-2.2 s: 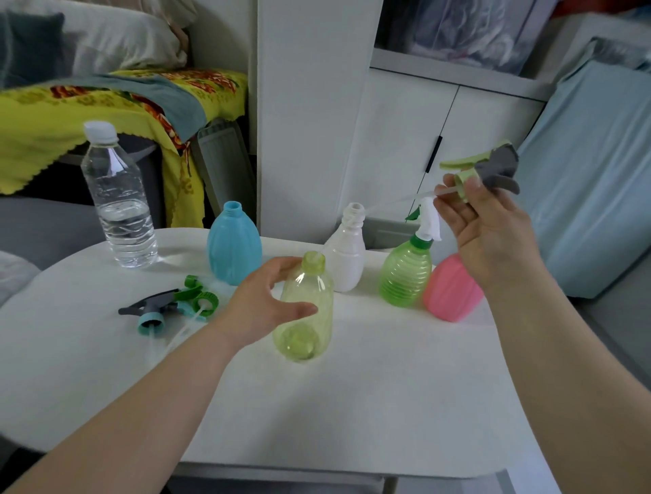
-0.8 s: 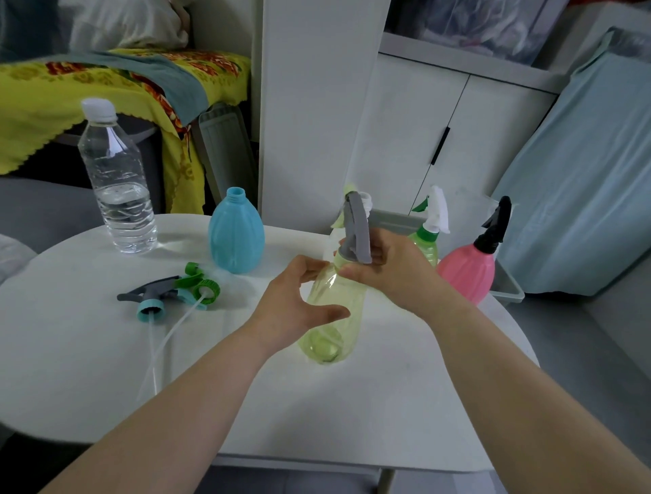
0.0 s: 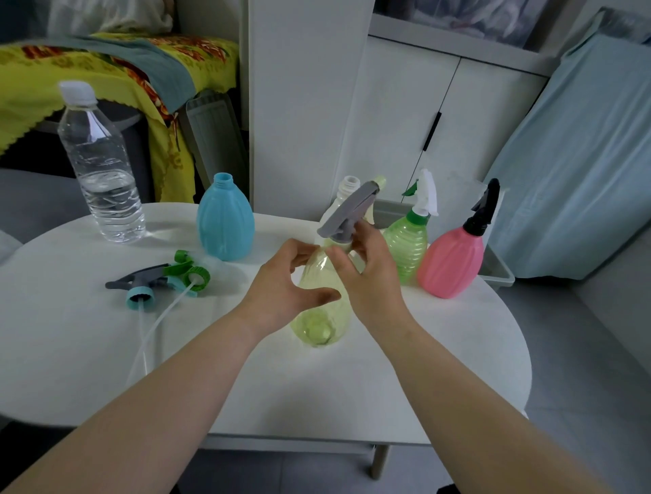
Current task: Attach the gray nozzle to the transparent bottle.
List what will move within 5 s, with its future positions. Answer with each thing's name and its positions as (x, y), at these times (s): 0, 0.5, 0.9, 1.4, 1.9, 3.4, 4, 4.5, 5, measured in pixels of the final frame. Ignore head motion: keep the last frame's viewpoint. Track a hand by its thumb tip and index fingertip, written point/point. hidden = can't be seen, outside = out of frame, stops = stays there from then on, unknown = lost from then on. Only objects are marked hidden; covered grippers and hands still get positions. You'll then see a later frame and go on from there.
transparent yellow-green bottle: (323, 297) (323, 299) (329, 298) (328, 297) (329, 297) (332, 297) (331, 297) (322, 275) (289, 219)
gray and light green spray nozzle: (349, 212) (354, 212) (355, 212) (357, 212) (359, 211) (358, 212) (358, 213) (358, 197) (309, 148)
left hand: (341, 293)/(321, 255) (340, 294)/(320, 256) (345, 293)/(321, 250) (343, 293)/(327, 245) (344, 293)/(327, 245) (347, 297)/(327, 251) (344, 300)/(326, 254) (292, 292)/(284, 267) (271, 321)/(264, 290)
right hand: (326, 244)/(333, 219) (324, 247)/(347, 241) (327, 245)/(332, 228) (326, 246)/(342, 230) (327, 244)/(352, 232) (332, 244)/(332, 229) (331, 240)/(333, 223) (334, 225)/(337, 215) (295, 170)/(295, 166)

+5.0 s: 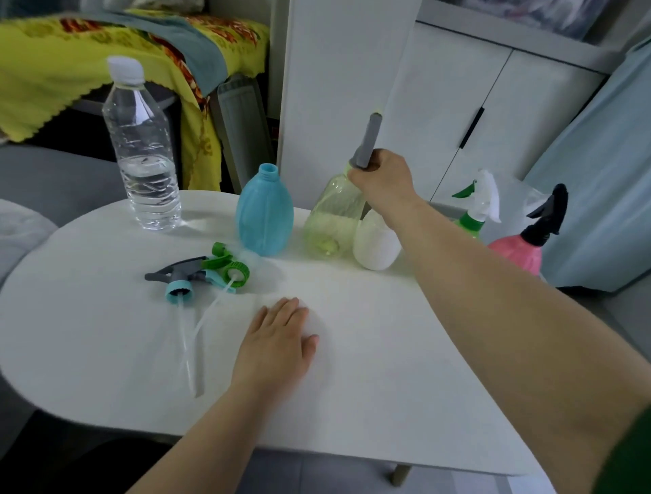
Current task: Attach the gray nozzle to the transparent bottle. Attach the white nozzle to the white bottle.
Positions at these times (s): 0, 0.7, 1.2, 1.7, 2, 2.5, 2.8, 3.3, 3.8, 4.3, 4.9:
gray and light green spray nozzle: (366, 142) (349, 139) stops
white bottle: (377, 239) (377, 239) (377, 239) (377, 239) (377, 239) (377, 239) (377, 239) (377, 239) (385, 229) (395, 239) (361, 283)
white and green spray nozzle: (231, 262) (231, 262) (231, 262) (231, 264) (233, 257) (249, 257) (302, 246) (430, 233) (496, 231) (567, 196) (640, 105)
left hand: (313, 325)/(306, 291) (314, 324)/(307, 288) (318, 327)/(318, 294) (146, 314)/(146, 284) (169, 315)/(164, 283) (161, 317)/(159, 286) (151, 318)/(153, 290) (357, 256)/(355, 231) (411, 197)/(388, 166) (417, 208)/(408, 183) (382, 275)/(371, 241)
right hand: (349, 165)/(347, 161) (340, 164)/(342, 155) (353, 190)/(354, 173) (229, 254)/(249, 272) (226, 264)/(246, 279) (245, 276)/(255, 267) (298, 272)/(299, 263) (432, 256)/(429, 243) (491, 257)/(489, 244) (547, 223)/(546, 209) (604, 129)/(602, 123)

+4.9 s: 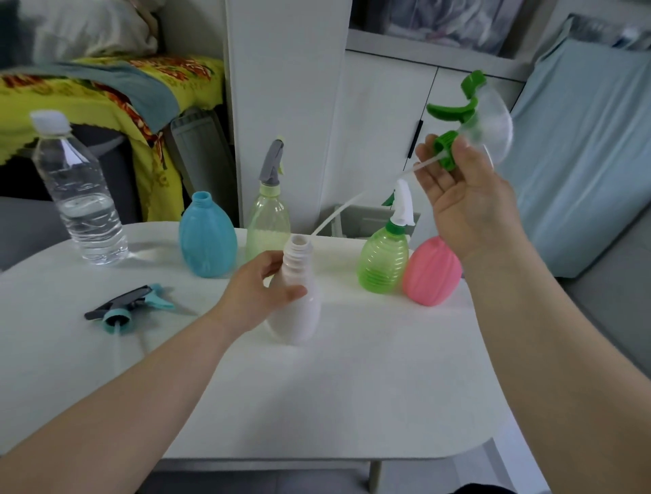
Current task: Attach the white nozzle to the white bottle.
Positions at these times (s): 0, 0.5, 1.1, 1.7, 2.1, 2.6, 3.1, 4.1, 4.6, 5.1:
white and green spray nozzle: (474, 118) (342, 169) (309, 216) (303, 214) (303, 215) (301, 215) (307, 219) stops
right hand: (451, 140)/(445, 136) (326, 202)/(328, 186) (297, 259)/(298, 236) (302, 257)/(302, 225) (284, 249)/(300, 234) (288, 246)/(297, 224) (289, 248)/(312, 235) (291, 246)/(306, 234) (293, 249)/(302, 237) (297, 248)/(313, 238)

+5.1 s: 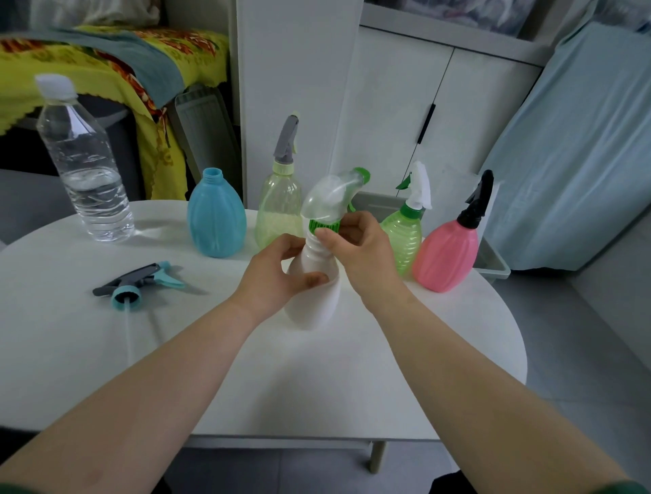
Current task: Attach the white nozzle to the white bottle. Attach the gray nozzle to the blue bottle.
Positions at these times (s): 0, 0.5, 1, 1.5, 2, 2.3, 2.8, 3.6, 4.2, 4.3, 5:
white bottle: (313, 282) (312, 284) (317, 283) (319, 283) (346, 234) (341, 226) (340, 226) (339, 226) (333, 220) stops
white and green spray nozzle: (333, 198) (328, 199) (336, 197) (338, 199) (378, 163) (366, 155) (358, 154) stops
left hand: (326, 275)/(309, 245) (319, 299)/(319, 248) (327, 301)/(319, 254) (332, 298)/(317, 251) (298, 309)/(288, 279) (299, 312)/(291, 281) (299, 312)/(293, 280) (299, 313)/(291, 280) (101, 308)/(105, 282) (77, 318)/(76, 293) (89, 319)/(83, 291)
right hand: (315, 227)/(332, 217) (315, 241)/(310, 217) (308, 236)/(311, 220) (309, 226)/(320, 221) (350, 196)/(361, 186) (345, 184)/(356, 173) (341, 186)/(351, 179) (344, 187)/(365, 177) (204, 263)/(208, 255) (169, 279)/(178, 270) (123, 292)/(138, 290)

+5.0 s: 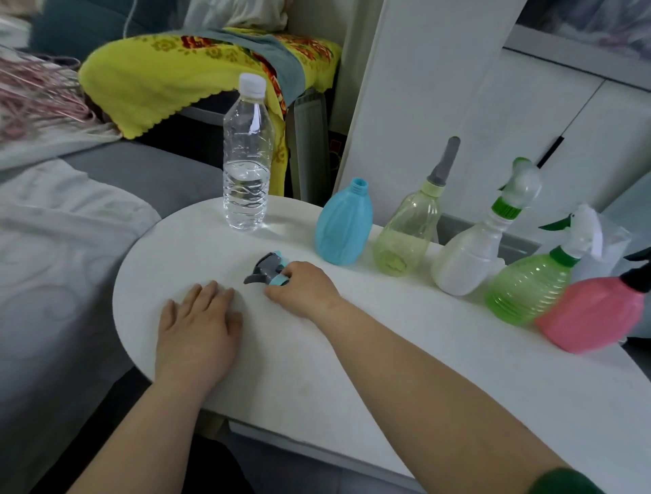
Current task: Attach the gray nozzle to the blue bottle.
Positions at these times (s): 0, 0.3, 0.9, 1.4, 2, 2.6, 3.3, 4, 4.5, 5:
blue bottle: (344, 224) (344, 224) (346, 226) (357, 246) (396, 325) (393, 322) (390, 320) (389, 319) (389, 320) (405, 324)
gray and teal spray nozzle: (269, 270) (321, 242) (473, 230) (521, 240) outside (472, 219) (432, 241) (442, 247) (440, 247) (454, 253)
left hand: (234, 306)/(228, 277) (248, 307)/(244, 282) (369, 197)/(342, 170) (388, 208)/(377, 194) (441, 318)/(438, 278) (427, 337)/(408, 284) (423, 332)/(395, 275) (422, 331)/(397, 275) (418, 341)/(401, 279) (418, 328)/(402, 255)
right hand: (266, 286)/(276, 286) (315, 263)/(317, 257) (453, 259)/(454, 244) (496, 260)/(498, 243) (610, 210)/(614, 198) (448, 259)/(449, 230) (411, 285)/(417, 256) (413, 281)/(439, 276) (414, 283)/(414, 263) (432, 289)/(425, 266)

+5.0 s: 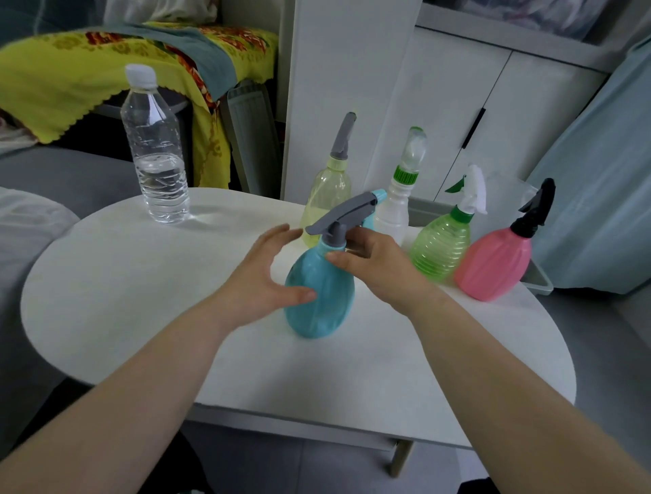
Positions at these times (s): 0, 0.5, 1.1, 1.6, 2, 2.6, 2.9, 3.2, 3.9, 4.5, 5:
blue bottle: (319, 291) (325, 292) (332, 295) (329, 297) (337, 293) (341, 299) (342, 300) (346, 297) (344, 305) (349, 306) (352, 306)
gray and teal spray nozzle: (344, 217) (349, 218) (356, 221) (354, 223) (361, 219) (359, 225) (363, 226) (366, 224) (368, 229) stops
left hand: (316, 290)/(301, 225) (328, 302)/(313, 239) (353, 305)/(320, 254) (336, 314)/(321, 256) (344, 313)/(315, 251) (361, 311)/(326, 250) (343, 311)/(339, 248) (366, 308)/(333, 253) (353, 321)/(344, 260) (354, 327)/(347, 262) (362, 325)/(346, 262)
right hand: (322, 251)/(320, 233) (328, 251)/(325, 230) (322, 262)/(330, 245) (331, 258)/(333, 243) (341, 253)/(342, 236) (327, 257)/(337, 238) (337, 266)/(330, 245) (342, 256)/(343, 236) (343, 266)/(343, 244) (349, 274)/(343, 250) (352, 270)/(352, 241)

